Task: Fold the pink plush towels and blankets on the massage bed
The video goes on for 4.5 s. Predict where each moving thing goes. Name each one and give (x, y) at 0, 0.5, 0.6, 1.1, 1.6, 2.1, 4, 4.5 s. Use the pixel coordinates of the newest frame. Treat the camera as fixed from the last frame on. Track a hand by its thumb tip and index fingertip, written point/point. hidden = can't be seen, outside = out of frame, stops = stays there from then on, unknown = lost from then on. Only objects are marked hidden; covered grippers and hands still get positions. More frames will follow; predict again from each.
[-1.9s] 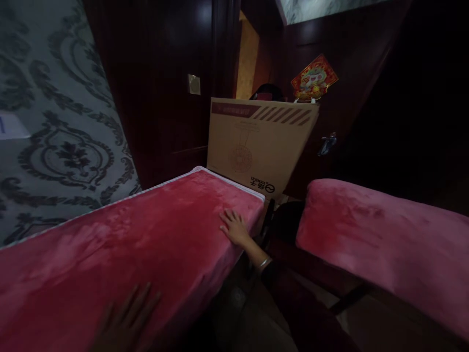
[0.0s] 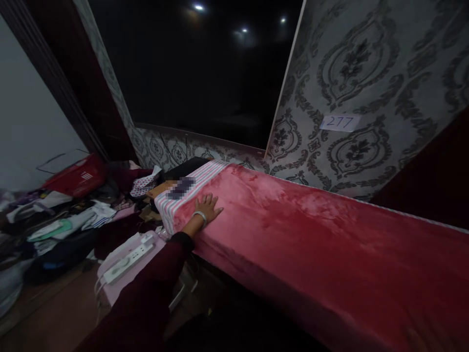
left hand: (222, 209)/(217, 199) (220, 207)/(211, 197) (219, 206)/(210, 196) (209, 213)/(205, 203) (214, 219)/(213, 213) (226, 229)/(228, 226) (209, 188)/(208, 186) (206, 187)/(208, 184)

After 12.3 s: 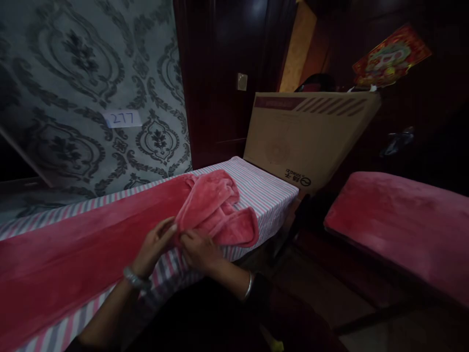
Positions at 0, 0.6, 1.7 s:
pink plush blanket: (132, 230) (136, 225) (104, 254)
left hand: (181, 226)/(178, 221) (191, 204)/(191, 204) (175, 265)/(178, 255)
right hand: (183, 247)/(179, 249) (255, 224)/(256, 216) (177, 181)/(179, 179)

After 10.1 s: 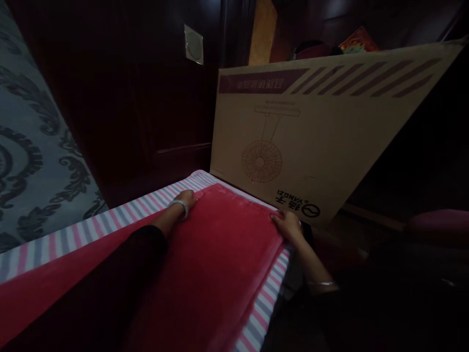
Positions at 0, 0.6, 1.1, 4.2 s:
pink plush blanket: (172, 284) (184, 275) (195, 264) hidden
left hand: (196, 198)/(191, 198) (208, 188)/(201, 191) (211, 182)/(218, 173) unknown
right hand: (272, 215)/(272, 214) (274, 209)/(274, 207) (280, 201)/(278, 199) unknown

